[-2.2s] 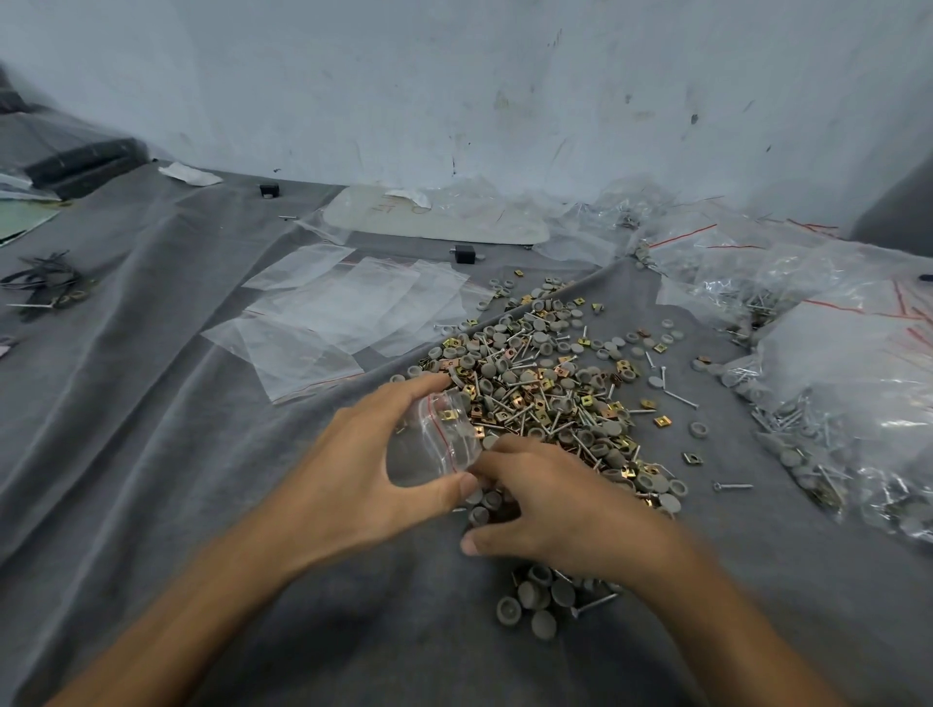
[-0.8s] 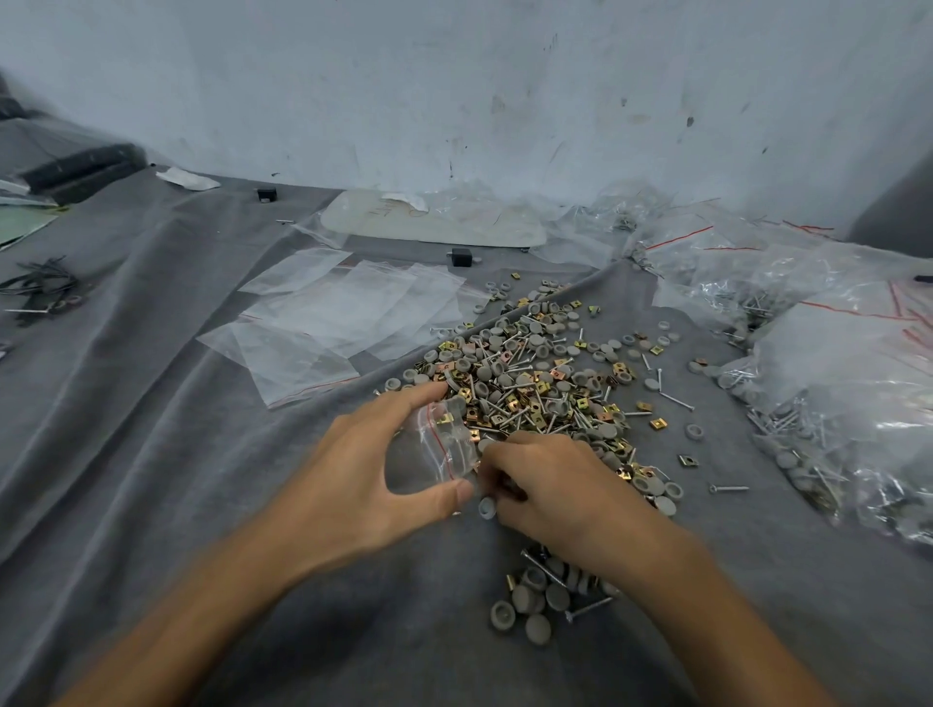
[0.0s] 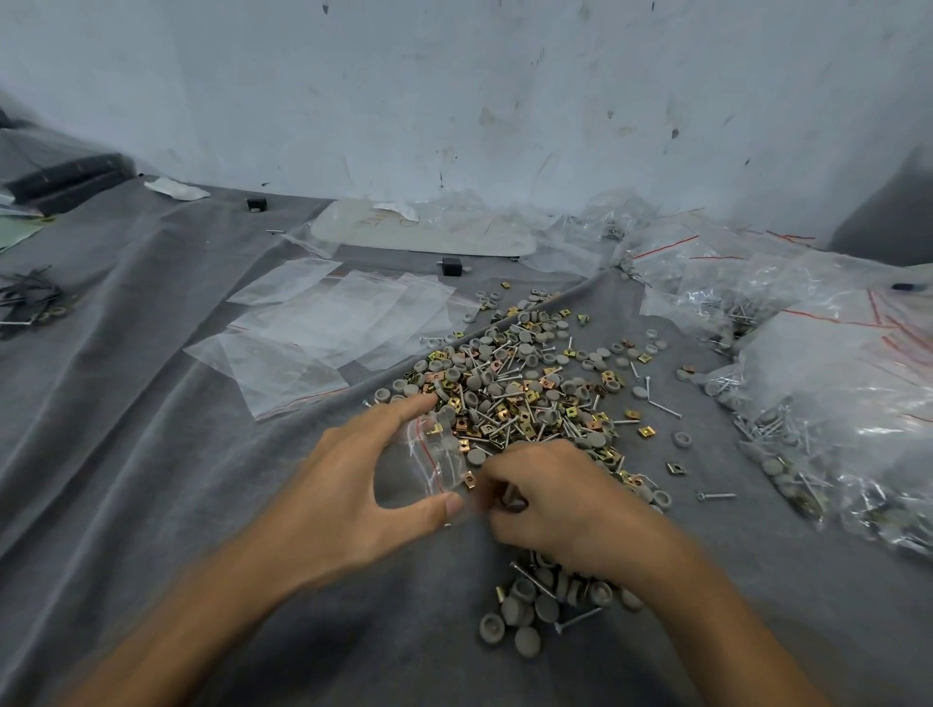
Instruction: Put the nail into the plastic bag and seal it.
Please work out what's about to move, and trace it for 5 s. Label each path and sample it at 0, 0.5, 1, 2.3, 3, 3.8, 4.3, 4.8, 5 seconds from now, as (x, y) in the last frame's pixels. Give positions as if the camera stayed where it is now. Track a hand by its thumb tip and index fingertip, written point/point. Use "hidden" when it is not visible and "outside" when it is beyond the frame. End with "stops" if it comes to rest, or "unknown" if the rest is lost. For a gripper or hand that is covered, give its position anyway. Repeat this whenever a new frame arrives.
grey plastic caps: (512, 499) (478, 457) hidden hidden hidden hidden hidden hidden hidden
left hand: (463, 508)/(444, 388) (470, 516)/(452, 396) (472, 513)/(454, 396) (458, 505)/(444, 387) (457, 500)/(439, 383) (456, 494)/(436, 379) stops
right hand: (489, 510)/(475, 499) (449, 473)/(445, 451) (468, 453)/(445, 441) (471, 457)/(486, 455) (517, 425)/(512, 423) (481, 442)/(495, 422) (495, 431)/(499, 414) (526, 399)/(522, 413) (564, 388)/(559, 401)

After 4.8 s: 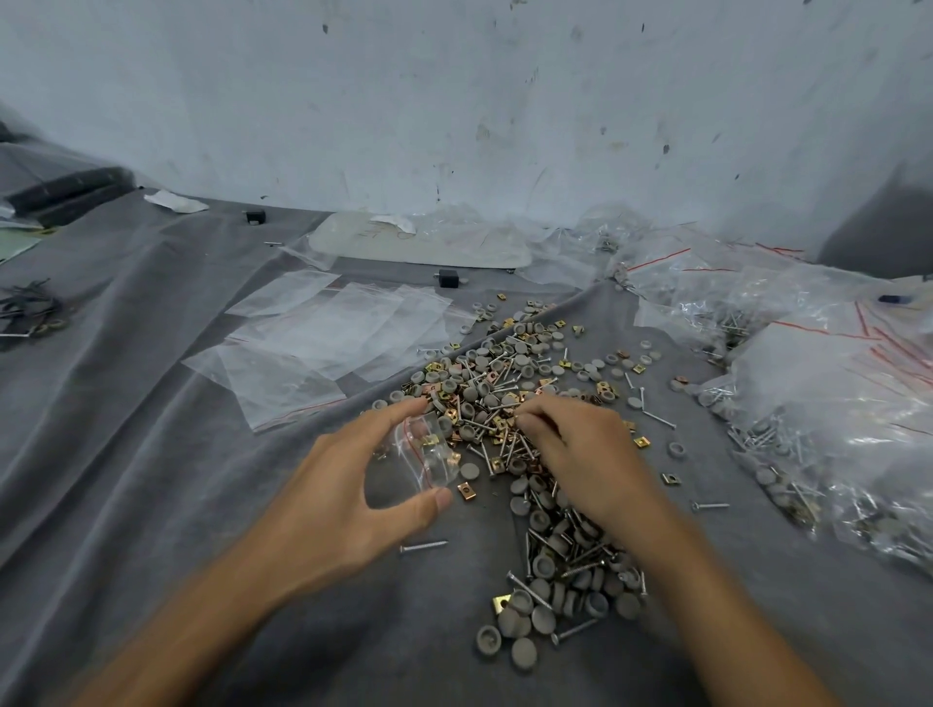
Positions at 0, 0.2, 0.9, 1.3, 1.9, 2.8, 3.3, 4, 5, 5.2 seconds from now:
square brass clip: (466, 491) (466, 491) (466, 491) (466, 491) (466, 491) (466, 491) (465, 491) (453, 448) hidden hidden
right hand: (521, 411)/(518, 424) (560, 400)/(554, 412) (495, 413)/(479, 390) (484, 417)/(477, 392) (516, 420)/(510, 415) (456, 439)/(463, 444) (460, 492)/(453, 475) (454, 440)/(448, 454) (497, 546)/(497, 528) (496, 498)/(491, 490)

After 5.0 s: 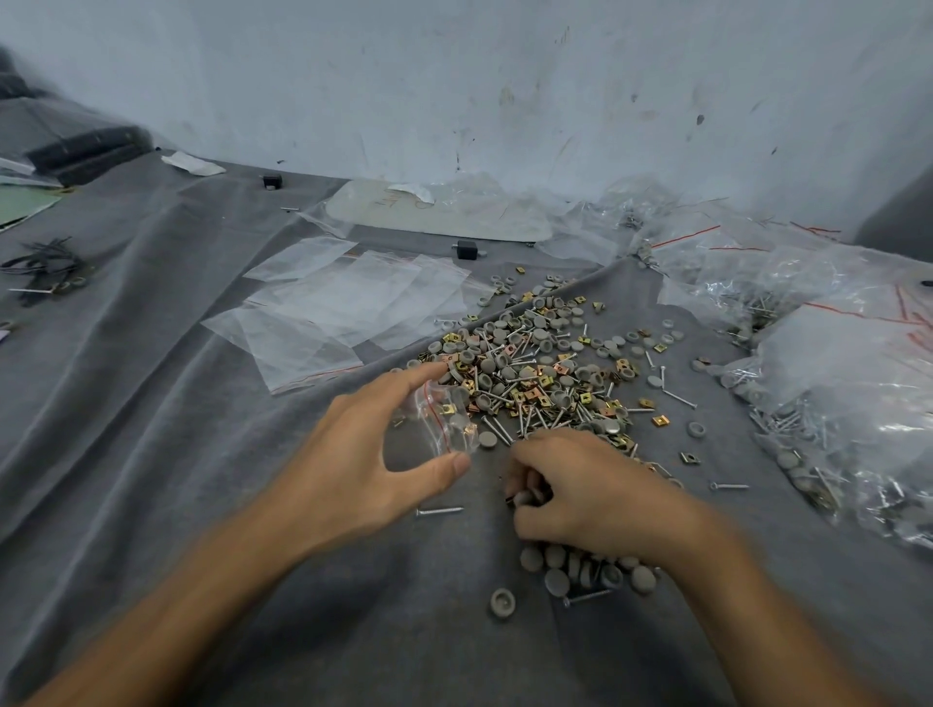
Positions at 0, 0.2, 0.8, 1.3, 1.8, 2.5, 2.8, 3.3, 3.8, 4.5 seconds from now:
clear zip bag with red strip: (433, 423) (431, 421) (431, 422) (429, 421) (433, 434) (317, 390) (267, 371) (298, 382) (346, 406) (370, 407)
left hand: (469, 466)/(452, 357) (467, 463)/(451, 356) (468, 464)/(448, 355) (467, 463)/(450, 355) (473, 475)/(455, 360) (308, 294)/(332, 296) (214, 263)/(275, 281) (323, 313)/(324, 278) (384, 358)/(380, 315) (408, 382)/(402, 337)
right hand: (513, 515)/(512, 497) (512, 468)/(507, 461) (518, 418)/(504, 414) (498, 500)/(491, 481) (501, 415)/(508, 416) (512, 457)/(511, 440) (510, 516)/(504, 450) (524, 473)/(519, 463) (546, 418)/(544, 417) (499, 427)/(514, 402)

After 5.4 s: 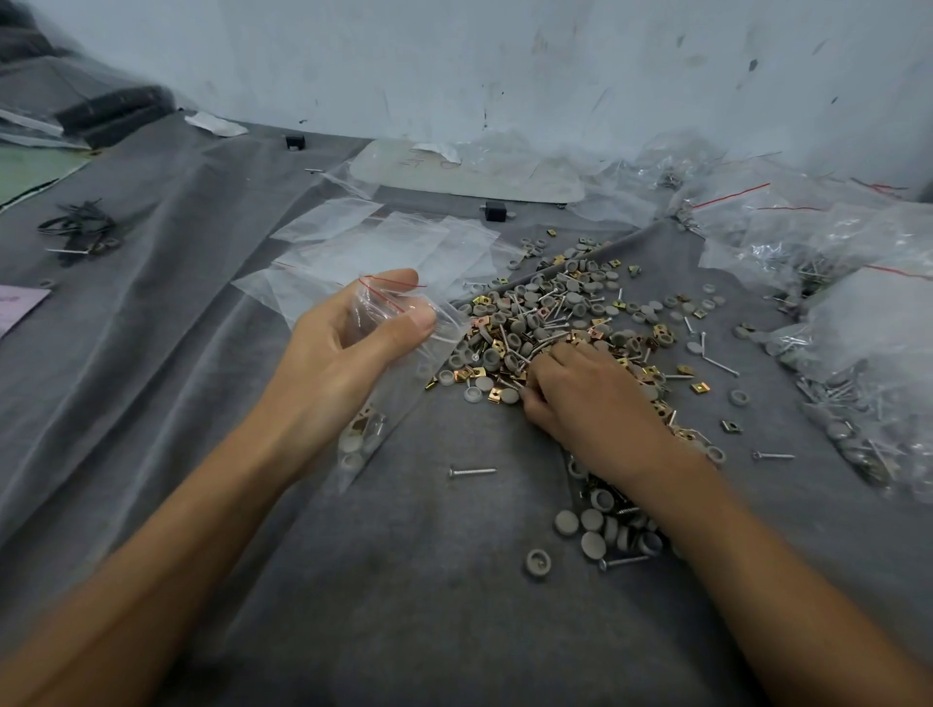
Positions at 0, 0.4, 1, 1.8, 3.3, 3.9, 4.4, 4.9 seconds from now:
clear zip bag with red strip: (394, 364) (449, 362) (475, 397) (471, 382) (459, 358) (453, 354) (467, 367) (468, 387)
silver nails: hidden (542, 330) (509, 375) hidden hidden hidden hidden hidden
silver nails: hidden hidden hidden hidden hidden (568, 397) (573, 334) (516, 374)
left hand: (428, 322)/(422, 285) (502, 398)/(475, 303) (520, 454)/(509, 322) (512, 436)/(498, 315) (496, 408)/(485, 303) (491, 401)/(478, 299) (506, 425)/(483, 300) (503, 434)/(495, 310)
right hand: (522, 382)/(535, 383) (555, 334)/(564, 363) (511, 386)/(527, 411) (544, 351)/(537, 324) (567, 380)/(581, 388) (572, 391)/(577, 391) (579, 334)/(579, 358) (521, 361)/(517, 382)

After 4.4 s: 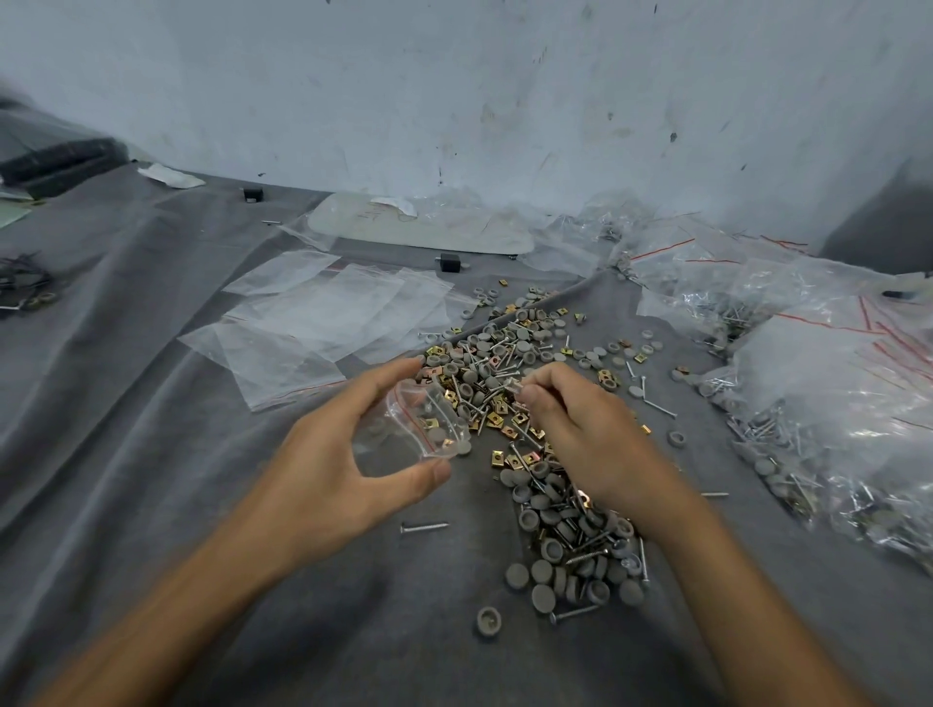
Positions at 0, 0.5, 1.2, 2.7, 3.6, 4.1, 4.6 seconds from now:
clear zip bag with red strip: (413, 426) (415, 444) (419, 449) (423, 446) (421, 452) (416, 432) (419, 418)
silver nails: (518, 386) (462, 429) (445, 431) (458, 439) hidden hidden hidden
left hand: (450, 482)/(428, 358) (451, 490)/(441, 368) (457, 496)/(452, 374) (458, 498)/(453, 374) (450, 491)/(447, 373) (402, 387)/(392, 375) (400, 371)/(412, 366)
right hand: (523, 386)/(524, 409) (467, 416)/(464, 437) (453, 425)/(442, 431) (468, 379)/(451, 402) (479, 440)/(423, 413) (470, 392)/(474, 389) (469, 393)/(479, 389)

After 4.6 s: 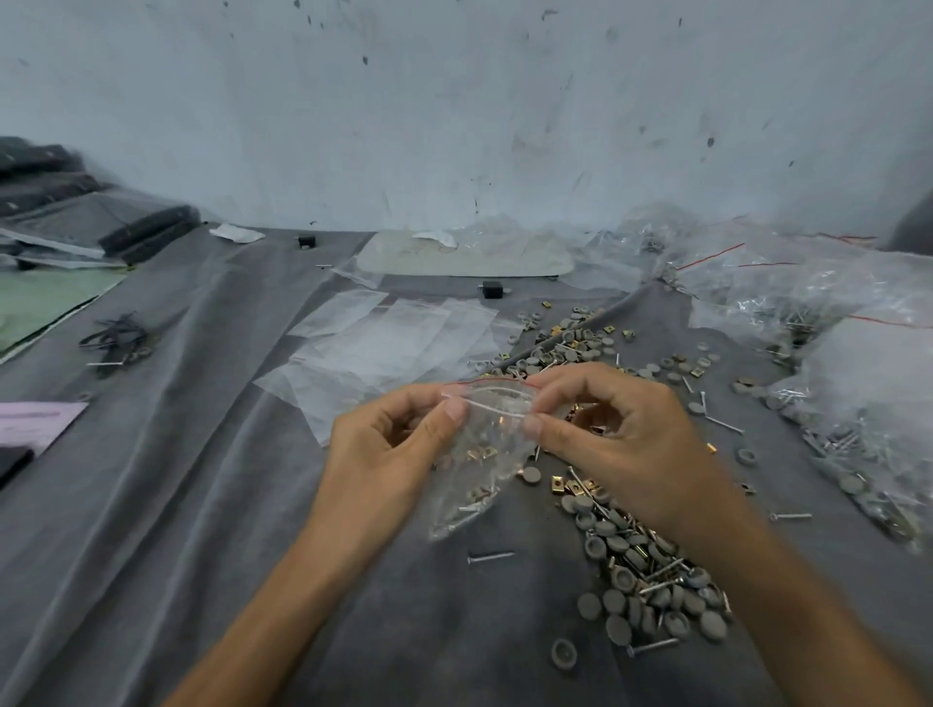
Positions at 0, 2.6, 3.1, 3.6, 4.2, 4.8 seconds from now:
clear zip bag with red strip: (481, 449) (590, 419) outside hidden hidden hidden
clear zip bag with red strip: (332, 396) (332, 396) (332, 396) (342, 390) (406, 425) (507, 471)
right hand: (527, 422)/(537, 418) (690, 392)/(702, 401) outside (873, 490)/(874, 488) (490, 491)/(457, 469) (481, 516)/(479, 497)

